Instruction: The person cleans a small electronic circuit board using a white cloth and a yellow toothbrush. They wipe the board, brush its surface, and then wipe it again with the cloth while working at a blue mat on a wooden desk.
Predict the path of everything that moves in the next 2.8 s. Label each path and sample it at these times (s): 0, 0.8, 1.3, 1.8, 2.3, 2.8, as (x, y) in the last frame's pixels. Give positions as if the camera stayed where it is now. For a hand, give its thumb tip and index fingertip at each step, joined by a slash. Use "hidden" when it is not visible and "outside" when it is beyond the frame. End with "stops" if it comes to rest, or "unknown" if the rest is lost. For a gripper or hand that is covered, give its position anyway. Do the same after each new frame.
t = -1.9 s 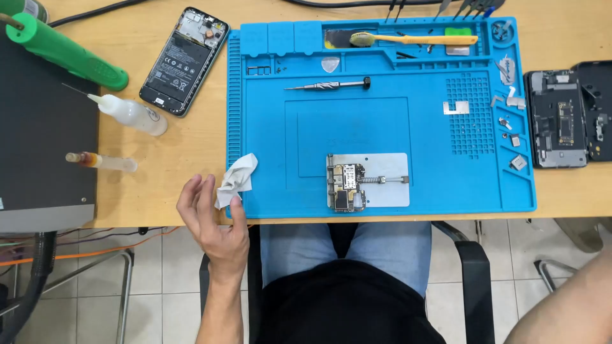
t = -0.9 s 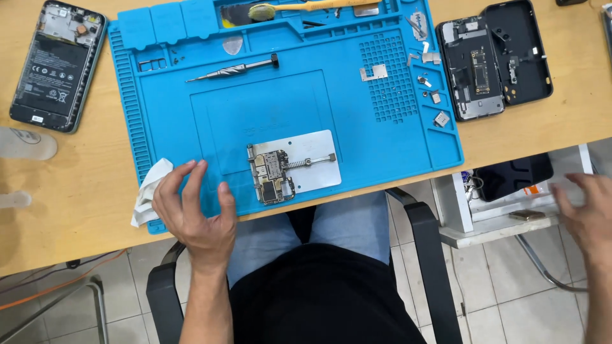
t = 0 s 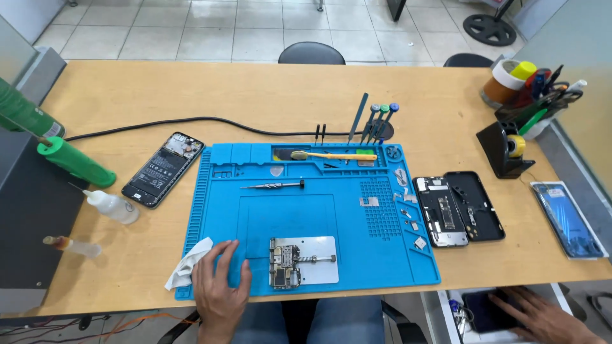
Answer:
white cloth: (187, 265) (187, 265) (187, 265) (200, 261) (203, 260) (208, 259)
left hand: (244, 261)/(236, 242) (203, 286)/(183, 272) (205, 284)/(186, 271) stops
right hand: (507, 333)/(492, 298) (521, 331)/(523, 285) (530, 322)/(534, 302) (520, 331)/(530, 299) (513, 334)/(521, 294) (505, 334)/(493, 313)

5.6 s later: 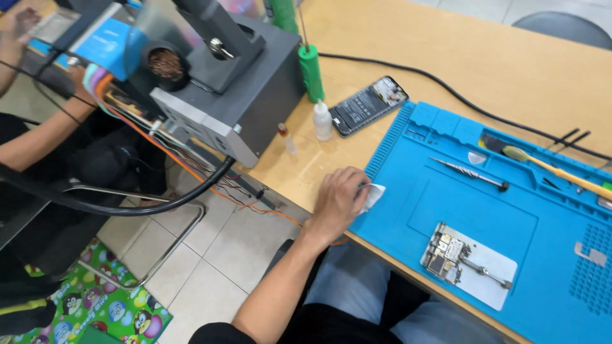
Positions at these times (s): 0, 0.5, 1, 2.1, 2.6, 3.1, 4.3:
white cloth: (373, 196) (386, 209) (401, 223) (366, 183) (355, 187) (391, 193) (410, 203)

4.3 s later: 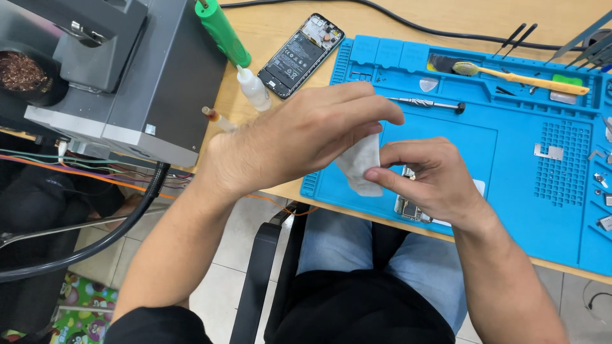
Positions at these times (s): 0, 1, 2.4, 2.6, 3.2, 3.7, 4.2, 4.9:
white cloth: (361, 164) (367, 167) (421, 184) (402, 180) (409, 186) hidden hidden (321, 125)
metal circuit board holder: (446, 203) (446, 203) (408, 176) (411, 176) (413, 180) (407, 182) stops
left hand: (375, 128)/(393, 125) (351, 205)/(342, 171) (421, 179)/(424, 180) (415, 177)/(415, 181) (411, 180)/(416, 180) (396, 191)/(405, 183) (404, 195)/(408, 190) (368, 195)/(368, 144)
right hand: (366, 173)/(374, 179) (382, 159)/(371, 159) (446, 194)/(444, 191) (475, 201)/(470, 201) (476, 199)/(469, 201) (475, 202)/(467, 204) (473, 205)/(466, 207) (415, 202)/(422, 184)

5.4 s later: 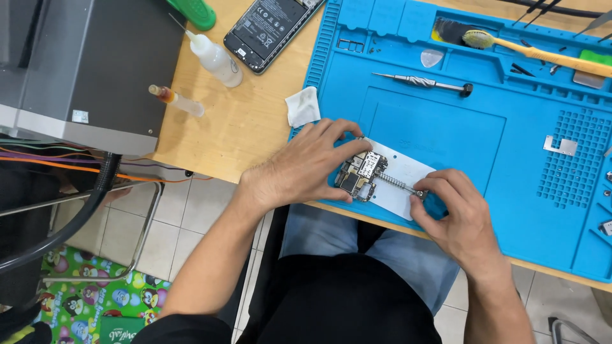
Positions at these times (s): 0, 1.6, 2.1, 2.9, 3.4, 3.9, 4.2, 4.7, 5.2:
small circuit board: (361, 174) (250, 180) (207, 216) (240, 188) (256, 190) (209, 193) (244, 184) (279, 167) (284, 170)
yellow toothbrush: (539, 54) (539, 54) (539, 54) (539, 54) (539, 54) (539, 54) (539, 54) (541, 39) (431, 189)
left hand: (345, 203)/(368, 150) (258, 217)/(268, 150) (230, 254)/(237, 171) (215, 208)/(288, 156) (229, 211)/(303, 164) (200, 218)/(227, 159) (248, 211)/(245, 149) (299, 189)/(264, 139) (305, 190)/(274, 146)

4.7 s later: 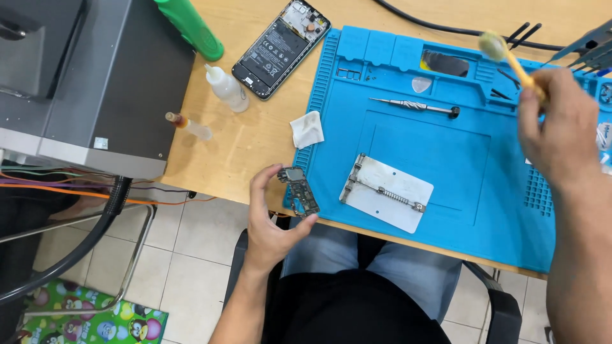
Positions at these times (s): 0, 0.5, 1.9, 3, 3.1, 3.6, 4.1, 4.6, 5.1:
small circuit board: (299, 191) (306, 190) (329, 193) (329, 192) (329, 193) (330, 193) (326, 194) (327, 194) (331, 197)
yellow toothbrush: (518, 72) (434, 221) (314, 203) (309, 203) (296, 188) (306, 201) (307, 180) (335, 205) (330, 173)
left hand: (314, 211)/(280, 165) (319, 211)/(288, 172) (327, 207)/(301, 176) (321, 207)/(298, 172) (324, 207)/(297, 172) (323, 208)/(298, 171) (326, 208)/(301, 169) (325, 206)/(304, 173) (329, 205)/(306, 172)
right hand: (515, 98)/(519, 93) (427, 216)/(432, 203) (383, 264)/(364, 224) (373, 262)/(351, 224) (367, 250)/(342, 213) (371, 256)/(352, 223) (364, 244)/(345, 204) (384, 261)/(364, 225) (382, 238)/(360, 200)

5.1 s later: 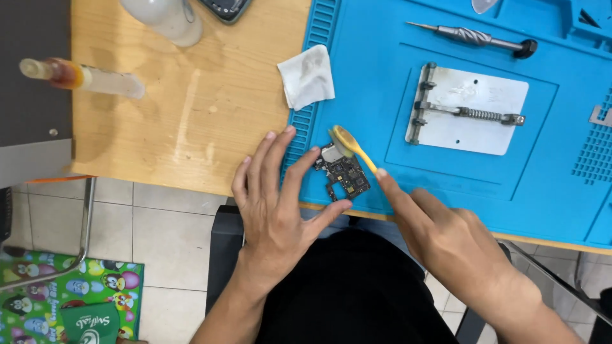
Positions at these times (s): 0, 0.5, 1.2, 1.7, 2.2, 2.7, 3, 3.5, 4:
white cloth: (306, 76) (306, 76) (306, 76) (306, 76) (306, 76) (321, 79) (225, 202) (184, 146) (177, 174)
yellow toothbrush: (375, 169) (393, 211) (382, 201) (563, 137) (557, 147) (539, 47) outside stops
white drawer with key lock: hidden hidden hidden hidden hidden (145, 173) (145, 173) (168, 137) (150, 150)
left hand: (353, 197)/(315, 147) (353, 200)/(315, 150) (358, 207)/(313, 146) (364, 214)/(336, 169) (363, 209)/(352, 167) (312, 87)/(316, 66) (208, 221)/(208, 207) (173, 151)/(176, 152) (160, 171)/(170, 171)
right hand: (407, 221)/(386, 178) (418, 247)/(398, 212) (401, 237)/(382, 198) (553, 163)/(579, 128) (549, 168)/(570, 142) unknown

